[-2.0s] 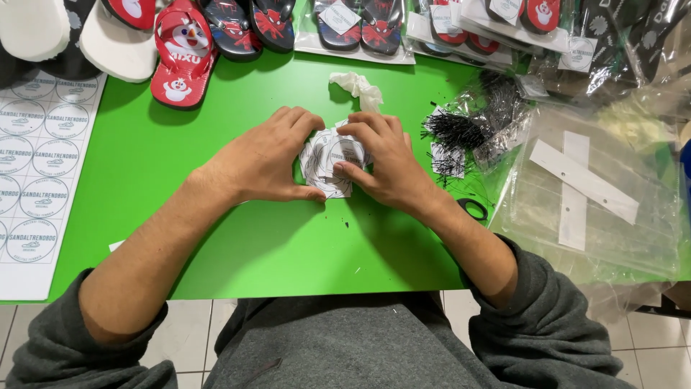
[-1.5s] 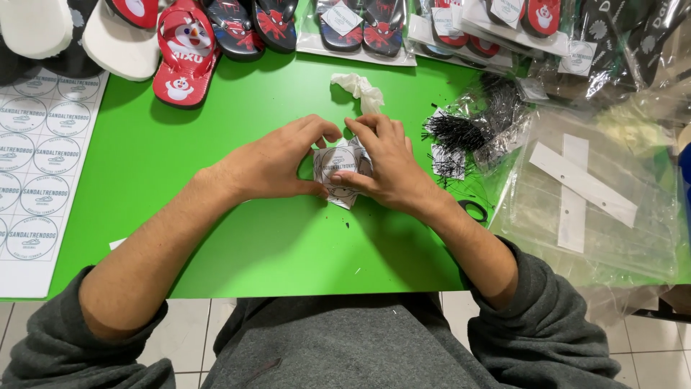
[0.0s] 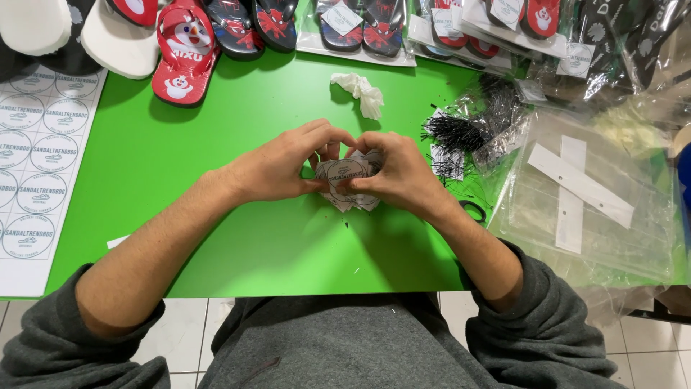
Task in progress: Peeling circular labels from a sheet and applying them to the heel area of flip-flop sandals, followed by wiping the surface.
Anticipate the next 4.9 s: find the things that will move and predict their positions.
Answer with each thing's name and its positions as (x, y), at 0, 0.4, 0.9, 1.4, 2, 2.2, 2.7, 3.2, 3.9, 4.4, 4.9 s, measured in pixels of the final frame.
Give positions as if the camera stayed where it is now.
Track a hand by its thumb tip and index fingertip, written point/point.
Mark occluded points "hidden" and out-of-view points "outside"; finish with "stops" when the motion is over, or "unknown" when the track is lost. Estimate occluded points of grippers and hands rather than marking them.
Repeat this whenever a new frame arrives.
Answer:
stack of white logo labels: (349, 178) (348, 177) (351, 157) (349, 162) (358, 166) (358, 166) (357, 162) (351, 156) (350, 143) (351, 156) (348, 142)
left hand: (325, 188)/(350, 147) (326, 184)/(351, 145) (324, 166)/(344, 124) (326, 172)/(341, 143) (325, 173)/(341, 132) (327, 174)/(342, 132) (330, 174)/(343, 129) (327, 165)/(342, 132) (324, 152)/(339, 119) (332, 164)/(345, 123) (328, 147)/(340, 128)
right hand: (339, 189)/(350, 161) (335, 189)/(344, 160) (338, 161)/(349, 140) (342, 176)/(348, 154) (361, 178)/(376, 157) (354, 186)/(367, 147) (357, 177)/(362, 143) (348, 171)/(351, 135) (354, 161)/(355, 135) (339, 172)/(343, 144) (351, 155)/(358, 146)

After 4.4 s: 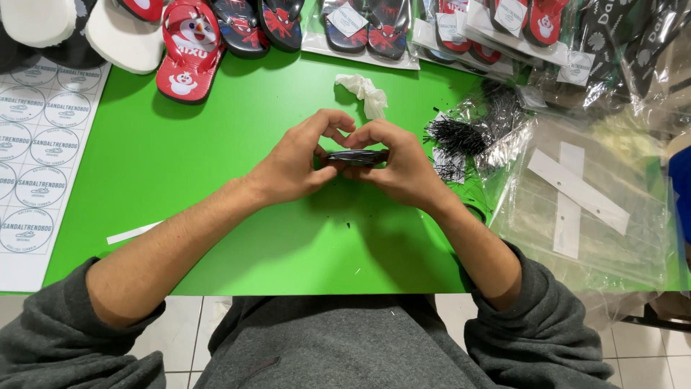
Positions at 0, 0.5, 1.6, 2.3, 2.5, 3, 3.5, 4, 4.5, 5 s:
stack of white logo labels: (355, 157) (353, 143) (353, 144) (346, 140) (344, 139) (346, 139) (350, 141) (352, 141) (353, 141) (350, 149)
left hand: (335, 165)/(350, 124) (332, 147)/(344, 129) (330, 152)/(361, 121) (330, 150)/(342, 118) (332, 148)/(333, 117) (331, 150)/(327, 119) (332, 156)/(356, 113) (335, 156)/(349, 120) (341, 168)/(358, 113) (349, 170)/(357, 102)
right hand: (343, 172)/(347, 145) (355, 156)/(362, 147) (350, 162)/(355, 131) (354, 158)/(344, 110) (352, 156)/(344, 116) (357, 158)/(352, 112) (357, 154)/(352, 121) (359, 155)/(355, 120) (358, 154)/(353, 127) (352, 153)/(355, 146)

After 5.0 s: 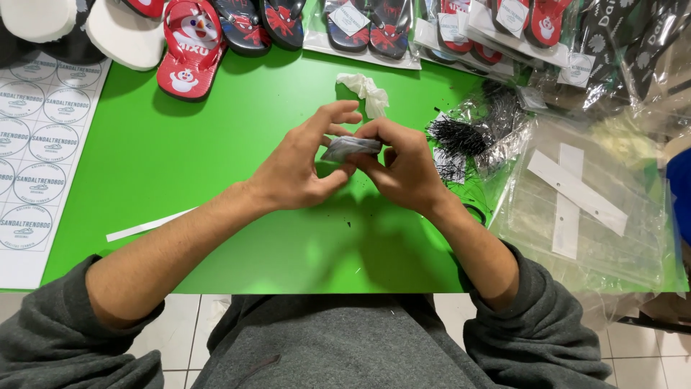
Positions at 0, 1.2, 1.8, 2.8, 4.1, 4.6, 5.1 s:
stack of white logo labels: (351, 148) (332, 172) (336, 170) (333, 170) (346, 153) (348, 144) (341, 140)
left hand: (350, 169)/(359, 101) (342, 155)/(361, 148) (325, 117)/(357, 143) (307, 113)/(355, 137) (330, 108)/(362, 141) (333, 148)/(324, 139) (328, 150)/(319, 139)
right hand: (353, 152)/(356, 145) (326, 181)/(327, 138) (326, 186)/(330, 136) (330, 189)/(340, 165) (348, 173)/(355, 154) (348, 162)/(355, 145) (345, 163)/(348, 137)

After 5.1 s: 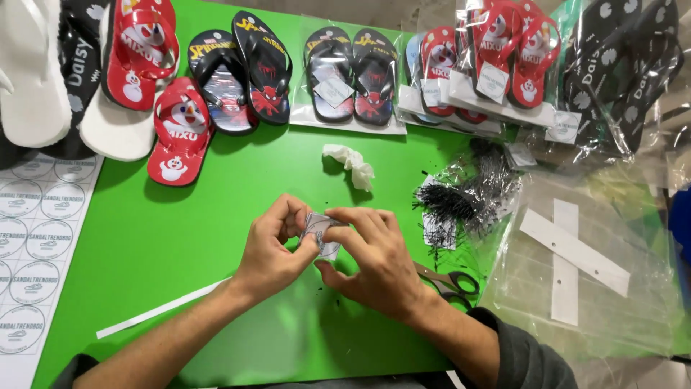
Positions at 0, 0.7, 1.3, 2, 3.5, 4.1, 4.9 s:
stack of white logo labels: (321, 234) (308, 229) (222, 223) (224, 230) (200, 231) stops
crumpled white tissue: (351, 163) (351, 163) (351, 163) (351, 163) (318, 203) (314, 219) (310, 289)
left hand: (311, 237)/(302, 228) (304, 224)/(297, 214) (221, 229)/(226, 212) (224, 230)/(225, 217) (295, 223)/(303, 203) (294, 223)/(306, 204) (294, 222)/(306, 210)
right hand: (327, 257)/(325, 238) (312, 265)/(314, 238) (319, 265)/(321, 227) (308, 295)/(298, 275) (332, 247)/(334, 245) (345, 248)/(313, 233) (334, 312)/(305, 304)

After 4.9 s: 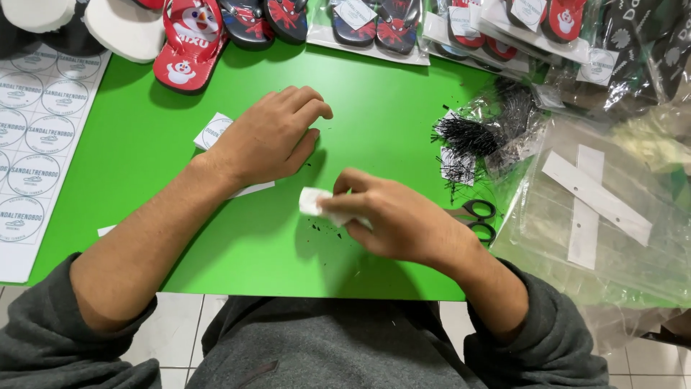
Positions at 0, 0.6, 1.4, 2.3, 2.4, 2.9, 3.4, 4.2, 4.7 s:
crumpled white tissue: (324, 205) (327, 175) (344, 208) (337, 204) (310, 214) (373, 142) (404, 115) (471, 114) (471, 114)
black Spider-Man flip-flop: (286, 17) (286, 17) (286, 17) (286, 17) (286, 17) (286, 17) (286, 17) outside outside
black Spider-Man flip-flop: (245, 22) (245, 22) (245, 22) (245, 22) (245, 22) (245, 22) (245, 22) outside outside
left hand: (312, 130)/(326, 116) (304, 113)/(316, 105) (306, 115)/(316, 110) (309, 121)/(315, 116) (308, 119)/(314, 118) (307, 117)/(311, 114) (299, 105)/(307, 94) outside outside
right hand: (350, 221)/(320, 210) (339, 198)/(318, 177) (386, 230)/(365, 227) (350, 234)/(343, 222) (326, 244)/(320, 233) (375, 172)/(373, 161) (389, 162)/(390, 129) (383, 181)/(376, 142) (378, 187)/(373, 152)

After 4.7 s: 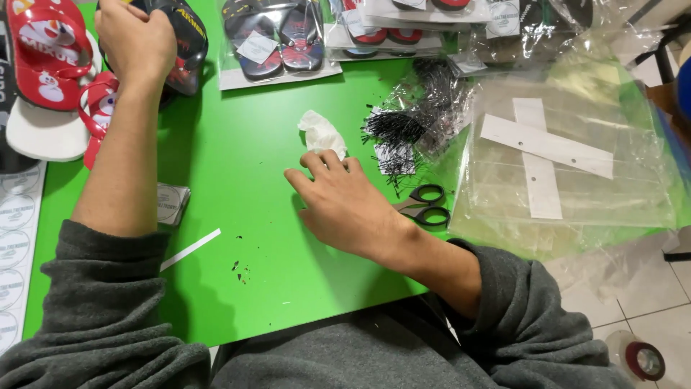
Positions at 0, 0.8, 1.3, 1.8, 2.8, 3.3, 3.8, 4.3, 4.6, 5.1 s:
crumpled white tissue: (322, 135) (322, 135) (326, 111) (312, 129) (227, 203) (234, 219) (207, 247) (223, 268) (217, 254) (219, 269)
black Spider-Man flip-flop: (182, 45) (248, 188) (281, 201) (291, 209) (273, 225) (252, 229) (251, 228) (259, 222) (261, 220) (266, 219)
black Spider-Man flip-flop: (151, 54) (218, 161) (236, 189) (243, 188) (236, 189) stops
left hand: (147, 18)/(138, 19) (255, 159)/(246, 152) (280, 188)/(268, 182) (286, 189)/(270, 200) (292, 200)/(272, 211) (301, 276)/(294, 151) (303, 272)/(305, 157) stops
right hand: (309, 208)/(294, 177) (333, 170)/(329, 155) (350, 146)/(331, 128) (349, 132)/(332, 131) (290, 170)/(285, 162) (310, 192)/(303, 185) (291, 204)/(285, 201) (301, 251)/(299, 250) (302, 213)/(301, 231) (295, 232)/(293, 246)

